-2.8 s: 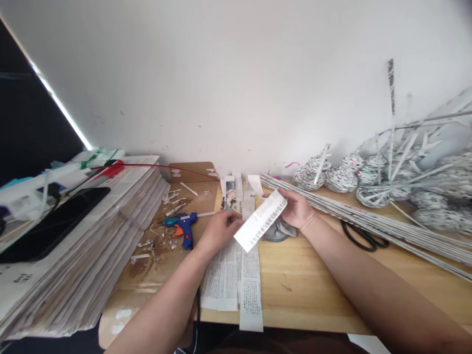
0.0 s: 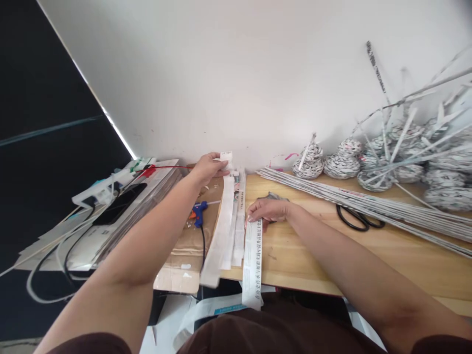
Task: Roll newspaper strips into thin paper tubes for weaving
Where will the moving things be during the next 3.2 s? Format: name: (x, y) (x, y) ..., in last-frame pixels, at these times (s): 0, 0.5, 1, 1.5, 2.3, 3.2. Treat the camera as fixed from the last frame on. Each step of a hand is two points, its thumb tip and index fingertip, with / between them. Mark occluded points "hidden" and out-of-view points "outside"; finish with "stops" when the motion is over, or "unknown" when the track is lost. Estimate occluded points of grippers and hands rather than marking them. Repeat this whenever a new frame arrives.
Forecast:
long newspaper strip with green and blue print: (253, 270) (252, 262) (245, 255) (238, 246) (240, 239) (228, 229)
white newspaper strip with black text: (223, 221) (235, 206) (231, 185) stops
left hand: (231, 162)/(229, 158) (234, 165)/(231, 160) (237, 212)/(240, 206) (233, 239)/(232, 242) (232, 220)/(238, 223) (228, 280)/(234, 261)
right hand: (250, 222)/(250, 224) (249, 220)/(250, 221) (248, 212)/(250, 213) (247, 208)/(248, 210) (243, 207)/(234, 198) (238, 207)/(237, 203)

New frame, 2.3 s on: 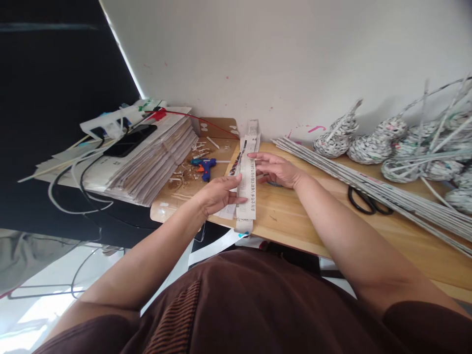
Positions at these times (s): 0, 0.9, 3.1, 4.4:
long newspaper strip with green and blue print: (247, 197) (239, 184) (214, 217) (233, 204)
grey cloth: (271, 179) (271, 179) (271, 179) (281, 182)
left hand: (244, 178)/(248, 182) (234, 224)/(239, 213) (249, 145)/(260, 143) (265, 170)/(271, 169)
right hand: (256, 168)/(248, 158) (251, 166)/(250, 164) (253, 164)/(255, 169) (277, 174)/(268, 170)

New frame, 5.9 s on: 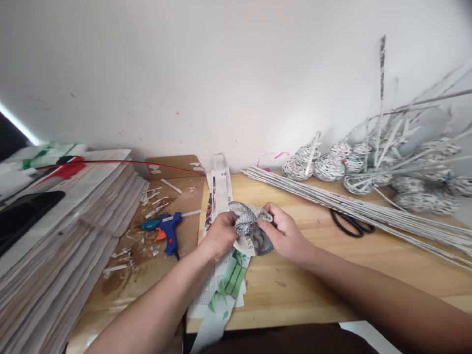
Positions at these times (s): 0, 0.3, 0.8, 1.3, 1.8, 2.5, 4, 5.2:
long newspaper strip with green and blue print: (231, 280) (228, 283) (227, 279) (233, 269) (241, 266) (242, 269) (223, 275) (225, 276)
grey cloth: (252, 226) (254, 226) (257, 216) (277, 197) (274, 207) (266, 207) (262, 211) (262, 211)
left hand: (262, 228)/(260, 224) (263, 232)/(259, 223) (260, 222)/(256, 221) (233, 199)/(244, 206) (240, 204)/(247, 202) (237, 201)/(245, 201) (241, 207)/(248, 210) (252, 215)/(257, 219)
right hand: (258, 218)/(264, 222) (258, 219)/(264, 222) (259, 209)/(268, 212) (278, 189)/(279, 184) (277, 188)/(268, 199) (265, 208)/(263, 202) (262, 274)/(243, 276) (260, 217)/(257, 216)

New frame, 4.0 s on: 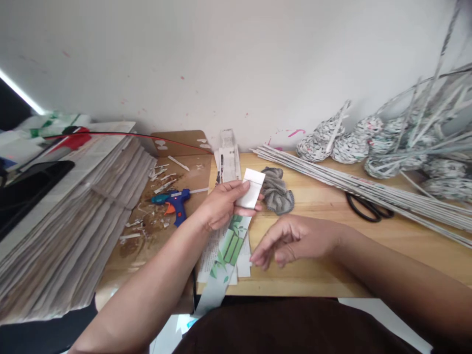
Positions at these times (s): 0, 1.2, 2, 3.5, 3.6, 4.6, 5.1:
left hand: (252, 184)/(259, 188) (263, 192)/(267, 198) (267, 193)/(268, 200) (261, 190)/(264, 197) (261, 190)/(264, 196) (260, 188)/(262, 192) (261, 189)/(260, 196)
right hand: (273, 249)/(252, 250) (271, 195)/(267, 194) (273, 193)/(270, 198) (264, 175)/(262, 173) (262, 176)/(258, 175) (261, 192)/(254, 195) (260, 192)/(255, 195)

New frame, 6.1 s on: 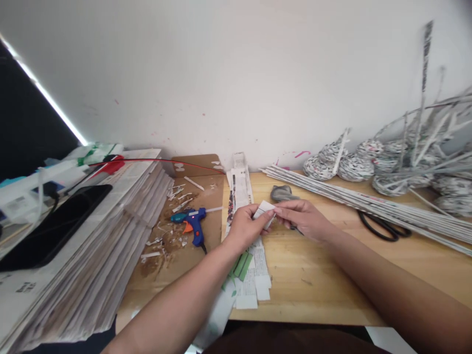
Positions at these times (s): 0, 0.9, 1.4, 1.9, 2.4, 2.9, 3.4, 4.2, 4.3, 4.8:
grey cloth: (284, 199) (283, 200) (290, 207) (284, 204) (296, 214) hidden hidden (287, 201) stops
right hand: (276, 210)/(271, 214) (278, 210)/(278, 189) (282, 206)/(280, 205) (286, 200)/(277, 195) (291, 194)/(284, 203) (282, 203)/(278, 211) (279, 205)/(280, 212) (276, 210)/(268, 216) (275, 211)/(269, 213) (278, 204)/(276, 213)

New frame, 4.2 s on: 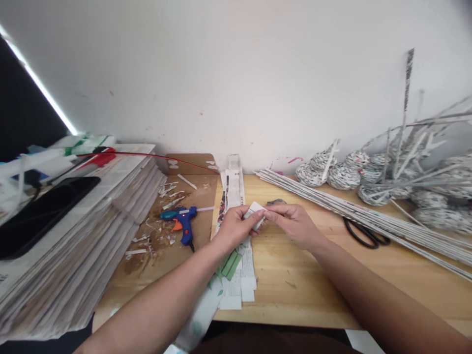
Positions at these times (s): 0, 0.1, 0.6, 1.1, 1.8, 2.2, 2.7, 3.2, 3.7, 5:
grey cloth: (277, 205) (277, 205) (277, 205) (286, 232) (291, 233) (298, 234) (300, 239) (296, 241) (292, 244) (292, 244)
right hand: (265, 213)/(257, 218) (265, 213)/(258, 215) (268, 207)/(266, 215) (276, 212)/(275, 217) (278, 213)/(276, 218) (288, 214)/(278, 218) (283, 207)/(281, 211) (281, 224)/(272, 210) (282, 197)/(276, 207) (269, 210)/(268, 213)

